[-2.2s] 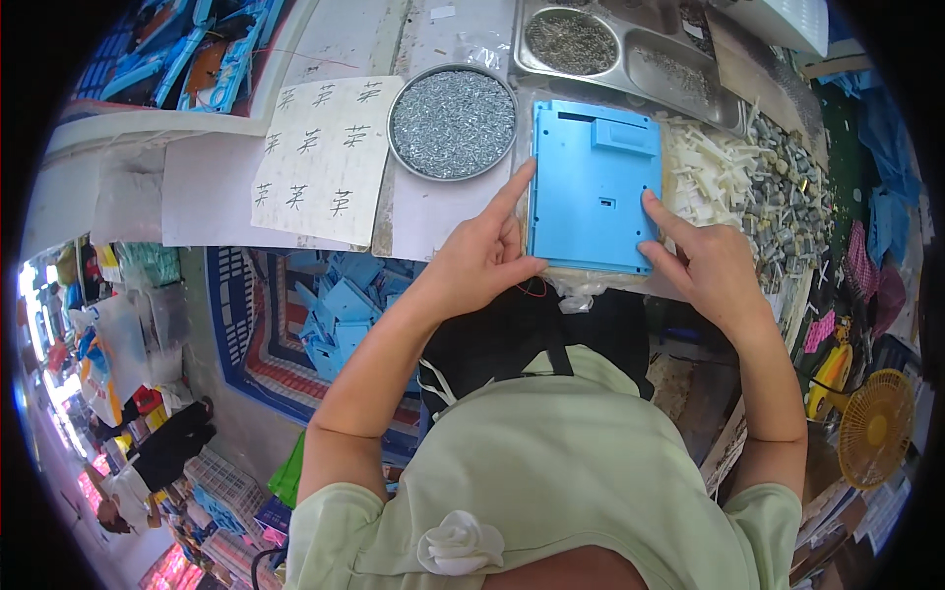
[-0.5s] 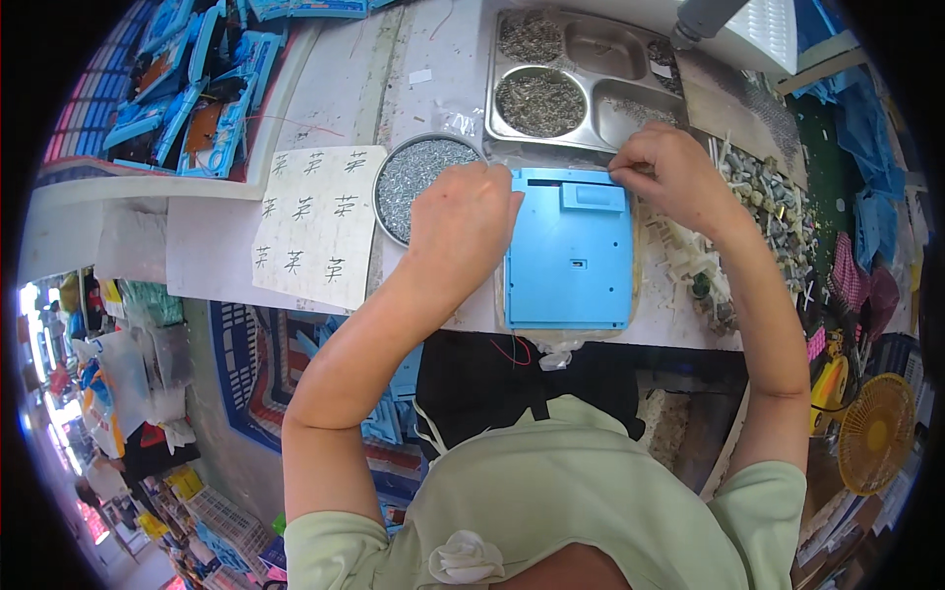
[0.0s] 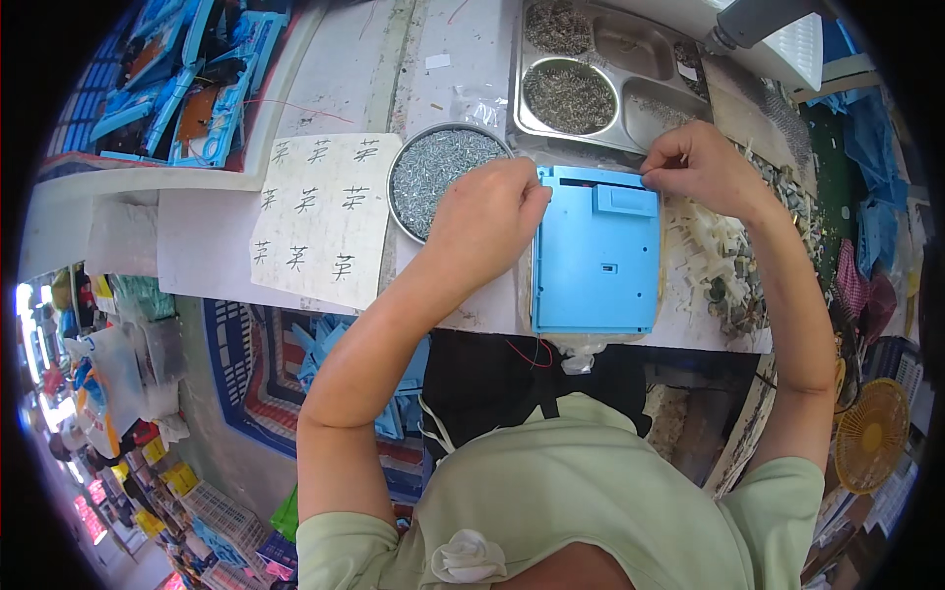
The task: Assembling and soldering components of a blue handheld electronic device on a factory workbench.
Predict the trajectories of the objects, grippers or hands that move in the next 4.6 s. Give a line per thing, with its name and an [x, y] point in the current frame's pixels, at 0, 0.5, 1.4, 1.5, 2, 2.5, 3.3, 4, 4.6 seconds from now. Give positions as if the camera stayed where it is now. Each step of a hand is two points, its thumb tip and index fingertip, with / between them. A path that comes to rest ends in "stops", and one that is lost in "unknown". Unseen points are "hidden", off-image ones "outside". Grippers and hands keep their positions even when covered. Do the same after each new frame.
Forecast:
gray electric screwdriver: [759, 19] [759, 19] hidden hidden hidden hidden [796, 70] [847, 240] [821, 392]
left hand: [542, 197]/[524, 201] [544, 196]/[520, 193] [441, 191]/[436, 188] [437, 184]/[432, 180] [623, 289]/[622, 286] [599, 283]/[602, 270] [484, 163]/[475, 152] [520, 192]/[513, 186] [602, 288]/[610, 282]
right hand: [652, 183]/[653, 180] [619, 142]/[616, 130] [549, 132]/[556, 124] [631, 185]/[638, 178] [653, 258]/[656, 251] [734, 223]/[734, 201] [785, 74]/[730, 26] [762, 240]/[768, 208] [736, 383]/[745, 344]

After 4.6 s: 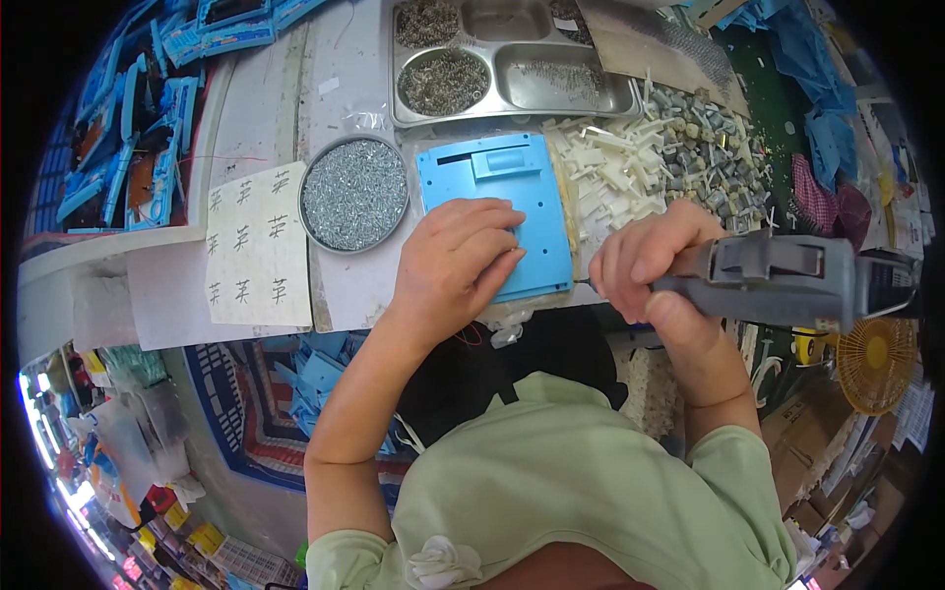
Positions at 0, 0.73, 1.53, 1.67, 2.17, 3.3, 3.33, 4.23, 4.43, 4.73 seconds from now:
gray electric screwdriver: [760, 288] [752, 281] [777, 283] [776, 291] [752, 304] [710, 206] [705, 212] [636, 48] [659, 8] [744, 30]
left hand: [510, 251]/[511, 242] [532, 290]/[527, 283] [355, 188]/[346, 182] [353, 185]/[347, 179] [360, 181]/[349, 187] [505, 245]/[493, 247] [506, 247]/[493, 248] [504, 251]/[497, 251] [505, 252]/[500, 249] [478, 240]/[476, 227]
right hand: [648, 307]/[652, 262] [675, 317]/[655, 245] [700, 306]/[685, 242] [678, 310]/[678, 255] [638, 314]/[650, 272] [567, 211]/[597, 202] [558, 215]/[587, 207] [521, 87]/[537, 85] [572, 49]/[527, 23] [780, 31]/outside

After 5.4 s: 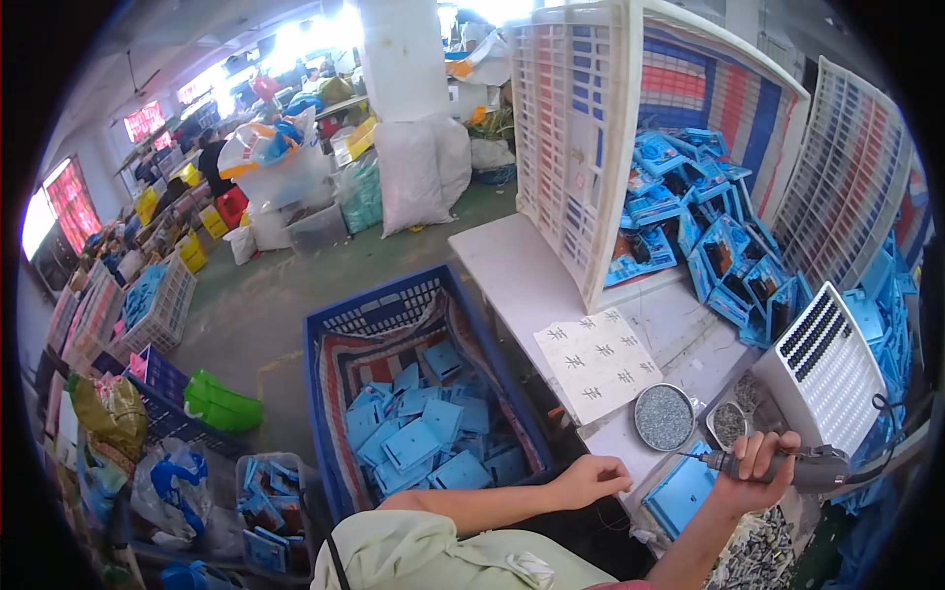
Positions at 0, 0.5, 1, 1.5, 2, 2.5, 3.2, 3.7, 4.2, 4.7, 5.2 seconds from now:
gray electric screwdriver: [794, 468] [793, 489] [785, 484] [791, 435] [775, 431] [772, 445] [767, 441] [749, 459] [759, 456] [748, 470] [719, 486]
left hand: [627, 484]/[627, 488] [635, 495]/[635, 491] [660, 505]/[668, 498] [662, 428]/[667, 419] [662, 432]/[655, 430] [667, 452]/[672, 449] [670, 471]/[677, 463] [661, 426]/[660, 419] [656, 485]/[662, 475] [644, 495]/[670, 480] [633, 493]/[672, 489]
right hand: [793, 461]/[788, 439] [784, 484]/[777, 458] [772, 495]/[763, 480] [770, 427]/[767, 418] [740, 417]/[741, 421] [726, 433]/[735, 432] [746, 444]/[744, 434] [698, 463]/[707, 459] [732, 459]/[729, 449] [721, 479]/[720, 471] [672, 479]/[679, 484]

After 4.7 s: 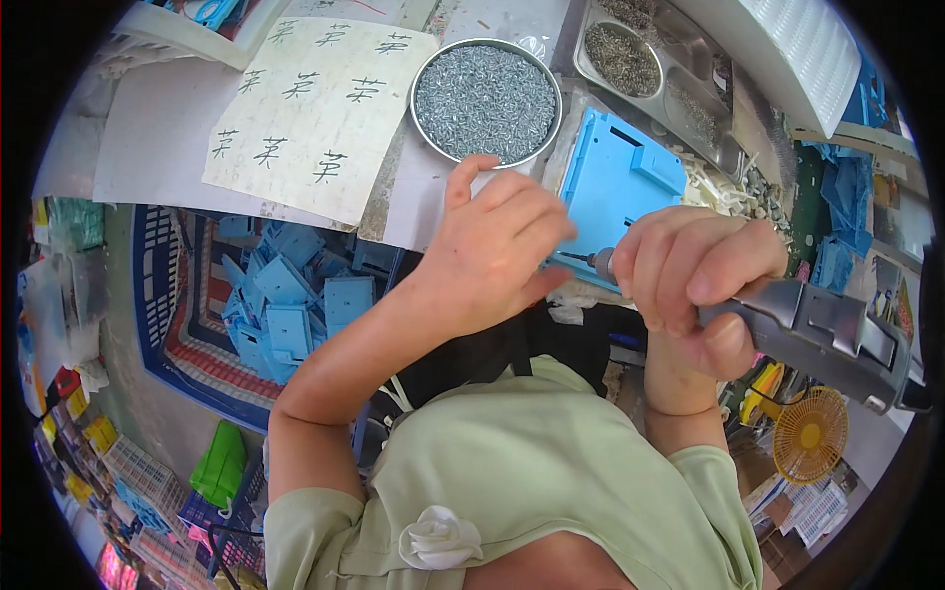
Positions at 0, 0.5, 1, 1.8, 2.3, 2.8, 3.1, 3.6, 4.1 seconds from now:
blue device with closed back cover: [614, 189] [614, 189] [614, 189] [614, 189] [619, 175] [275, 360] hidden hidden hidden
gray electric screwdriver: [790, 324] [716, 370] [849, 314] [809, 328] [871, 323] [830, 221] [840, 213] [850, 205] [868, 157]
left hand: [541, 266]/[573, 232] [521, 263]/[584, 229] [577, 249]/[622, 228] [606, 245]/[640, 224] [584, 140]/[589, 100] [273, 370]/[280, 364] [231, 214]/[216, 203] unknown
right hand: [722, 376]/[704, 295] [581, 347]/[602, 305] [807, 280]/[805, 248] [746, 296]/[738, 271] [859, 312]/[860, 271] [805, 205]/[797, 181] [809, 196]/[805, 161] [803, 197]/[807, 147] [819, 222]/[840, 200]

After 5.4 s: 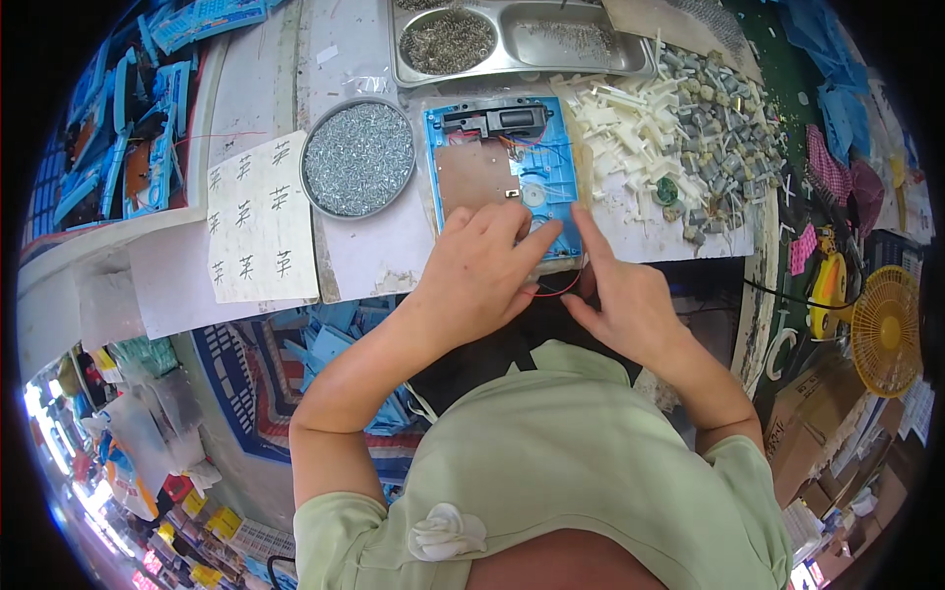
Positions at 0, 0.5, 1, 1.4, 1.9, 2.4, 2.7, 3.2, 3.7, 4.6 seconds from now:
left hand: [527, 284]/[551, 231] [521, 323]/[512, 315] [455, 316]/[450, 310] [448, 317]/[444, 301] [468, 298]/[471, 305] [462, 289]/[449, 273] [461, 286]/[458, 274] [474, 298]/[474, 284] [479, 285]/[478, 269] [458, 293]/[457, 281]
right hand: [566, 307]/[578, 211] [534, 285]/[522, 253] [480, 282]/[470, 255] [473, 281]/[471, 256] [466, 277]/[468, 263] [477, 284]/[474, 265] [605, 67]/[600, 55] unknown

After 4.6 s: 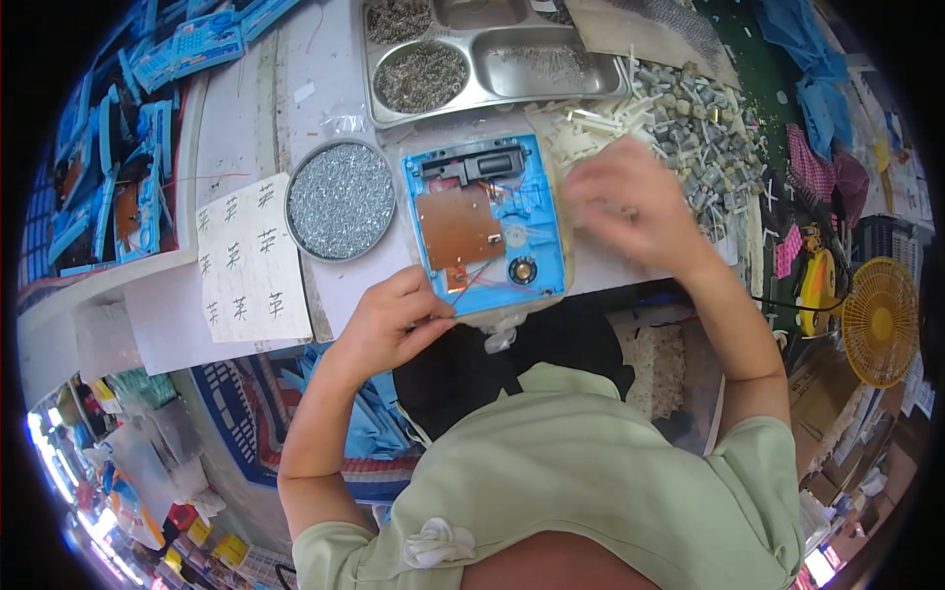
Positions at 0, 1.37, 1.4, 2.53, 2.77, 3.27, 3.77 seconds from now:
white plastic slider piece: hidden [560, 283] [564, 283] [612, 226] [557, 238] [527, 234] [527, 233]
left hand: [447, 326]/[446, 315] [512, 291]/[529, 285] [506, 290]/[525, 285] [536, 247]/[528, 243] [478, 222]/[473, 225] [488, 225]/[480, 224] [471, 227]/[466, 215]
right hand: [582, 215]/[577, 200] [573, 299]/[574, 271] [574, 299]/[576, 273] [616, 247]/[613, 208] [573, 254]/[571, 226] [548, 250]/[545, 222] [563, 238]/[559, 211]

